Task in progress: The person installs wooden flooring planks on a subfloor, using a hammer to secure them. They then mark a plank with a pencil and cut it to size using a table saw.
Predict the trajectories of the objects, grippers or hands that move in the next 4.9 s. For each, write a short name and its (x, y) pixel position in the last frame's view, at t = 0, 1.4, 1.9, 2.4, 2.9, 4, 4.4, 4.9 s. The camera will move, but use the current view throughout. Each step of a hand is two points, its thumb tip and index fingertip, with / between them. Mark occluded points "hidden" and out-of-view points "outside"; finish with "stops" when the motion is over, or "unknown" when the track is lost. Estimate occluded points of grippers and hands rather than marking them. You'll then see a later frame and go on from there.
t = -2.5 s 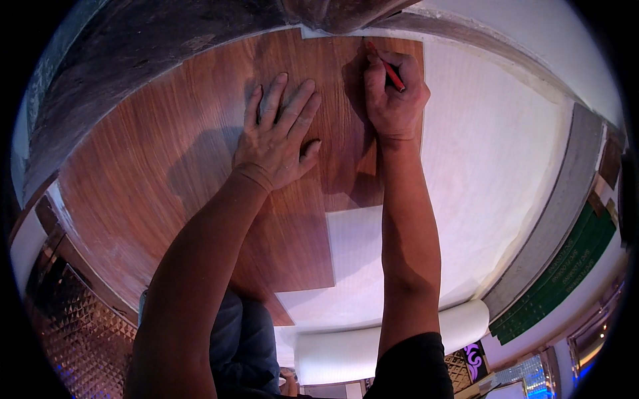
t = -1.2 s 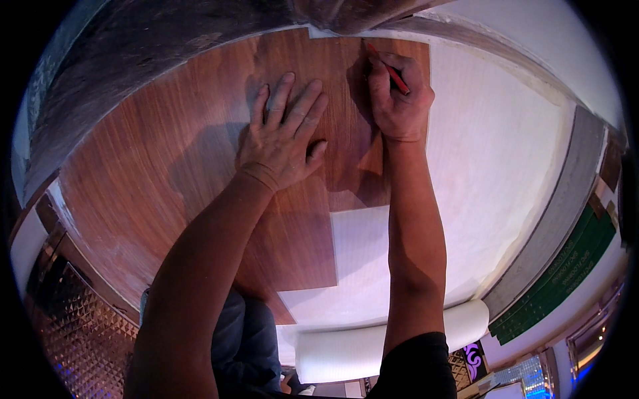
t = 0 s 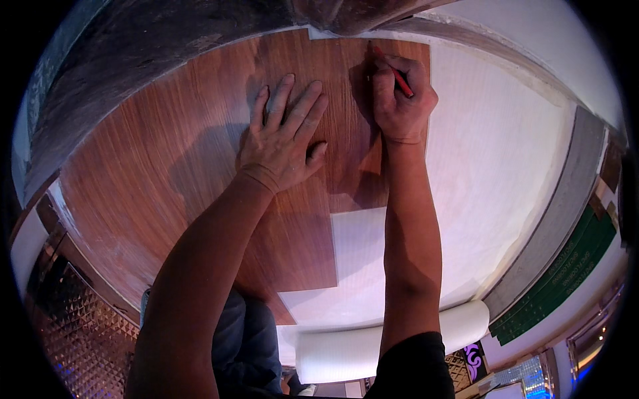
short wood-grain flooring plank: (372, 125) (360, 116) (373, 123) stops
red pencil: (396, 76) hidden (444, 140) (444, 138) (444, 137) (448, 147) (448, 148) (367, 78)
right hand: (382, 66)/(386, 61) (425, 132)/(438, 123) (414, 136)/(430, 126) (413, 135)/(429, 125) (413, 135)/(429, 125) (411, 135)/(440, 129) (415, 136)/(441, 131) (352, 68)/(351, 55)

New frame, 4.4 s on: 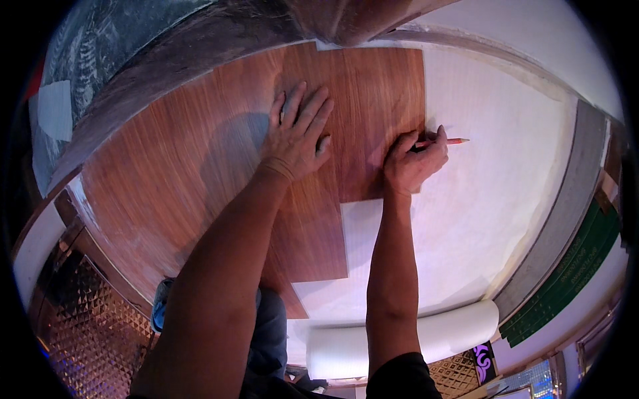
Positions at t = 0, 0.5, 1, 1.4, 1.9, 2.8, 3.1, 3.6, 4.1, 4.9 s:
short wood-grain flooring plank: (377, 123) (378, 122) (378, 122) (378, 122) (368, 120) (244, 361) (172, 341) (129, 367) outside outside
red pencil: (446, 142) (367, 81) (358, 78) (389, 117) (446, 141) (208, 354) (184, 369) hidden hidden outside
left hand: (325, 139)/(329, 101) (327, 139)/(331, 101) (328, 139)/(330, 101) (328, 139)/(331, 101) (321, 135)/(326, 99) (271, 220)/(290, 196) (268, 210)/(290, 190) (177, 382)/(188, 375) outside outside
right hand: (416, 132)/(439, 127) (354, 73)/(353, 62) (343, 73)/(346, 61) (382, 99)/(377, 85) (411, 133)/(424, 139) (254, 383)/(248, 372) (183, 369)/(178, 361) (144, 372)/(141, 366) outside outside

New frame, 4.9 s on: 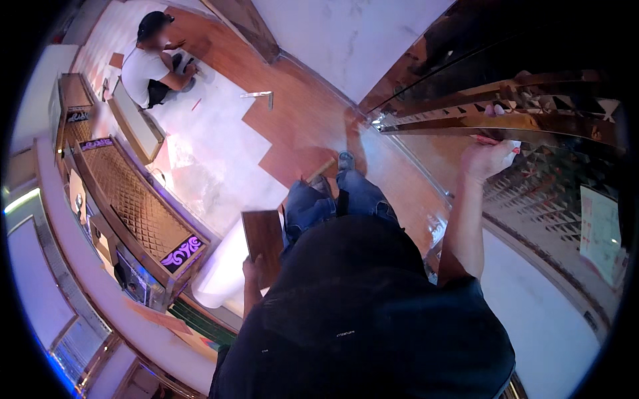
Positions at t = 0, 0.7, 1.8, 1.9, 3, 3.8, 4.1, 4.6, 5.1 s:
short wood-grain flooring plank: (264, 245) (219, 203) (295, 168) (302, 163) (450, 106) (526, 50) (522, 61) (480, 41) (469, 18)
red pencil: (489, 141) (497, 141) hidden hidden hidden hidden hidden (506, 50) (499, 15)
gold patterned door: (534, 190) (522, 207) (498, 74) stops
small grey rectangular offcut: hidden hidden hidden hidden hidden hidden hidden (493, 57) (488, 15)
left hand: (261, 255)/(257, 255) (211, 206)/(208, 201) (289, 163)/(288, 156) (300, 155)/(299, 148) (450, 103)/(443, 101) (531, 57)/(525, 59) (528, 68)/(521, 71) (485, 47)/(479, 49) (473, 21)/(467, 21)
right hand: (510, 133)/(508, 111) (525, 139)/(519, 131) (339, 284)/(333, 283) (349, 277)/(343, 277) (522, 159)/(522, 156) (556, 92)/(557, 95) (544, 81)/(541, 78) (504, 59)/(501, 49) (492, 19)/(492, 13)

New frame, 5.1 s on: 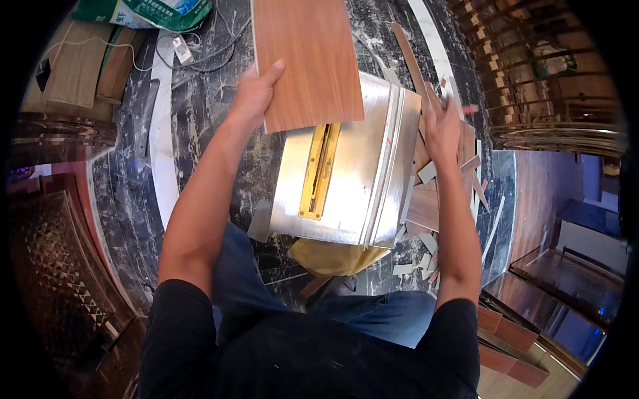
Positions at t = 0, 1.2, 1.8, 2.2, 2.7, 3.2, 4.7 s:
short wood-grain flooring plank: (308, 55) (332, 75) (333, 85) (333, 91) (332, 96) (331, 97) (325, 98)
red pencil: (464, 111) (397, 91) (398, 95) (397, 96) (397, 97) (395, 98) hidden
small grey rectangular offcut: (433, 98) (430, 169) stops
left hand: (283, 60)/(282, 60) (323, 81)/(297, 67) (321, 85)/(299, 68) (322, 88)/(301, 68) (319, 87)/(303, 66) (321, 88)/(305, 67) (316, 87)/(301, 67)
right hand: (428, 106)/(449, 94) (371, 90)/(372, 78) (373, 97)/(372, 83) (374, 101)/(373, 88) (375, 102)/(373, 88) (374, 103)/(370, 88) (370, 104)/(366, 91)

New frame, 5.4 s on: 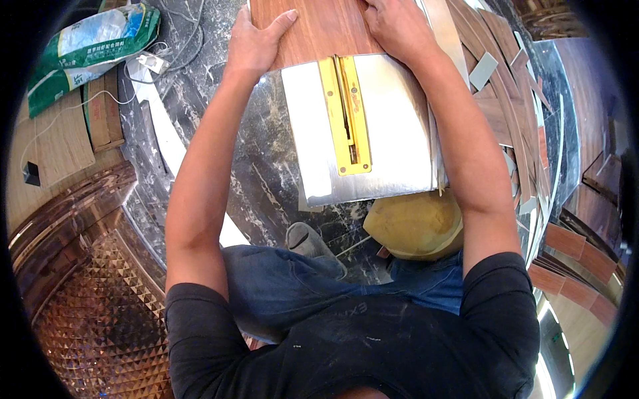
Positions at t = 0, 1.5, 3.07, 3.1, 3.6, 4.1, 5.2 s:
short wood-grain flooring plank: (310, 20) (312, 19) (296, 6) (299, 6) (301, 10) (303, 10) (296, 10)
left hand: (297, 15)/(265, 14) (296, 14)/(266, 16) (278, 10)/(258, 5) (278, 11)/(258, 6) (284, 14)/(258, 14) (287, 15)/(264, 14) (280, 18)/(257, 15)
right hand: (372, 5)/outside (372, 2)/outside (350, 6)/outside (351, 6)/outside (361, 5)/outside (365, 9)/outside (358, 10)/outside

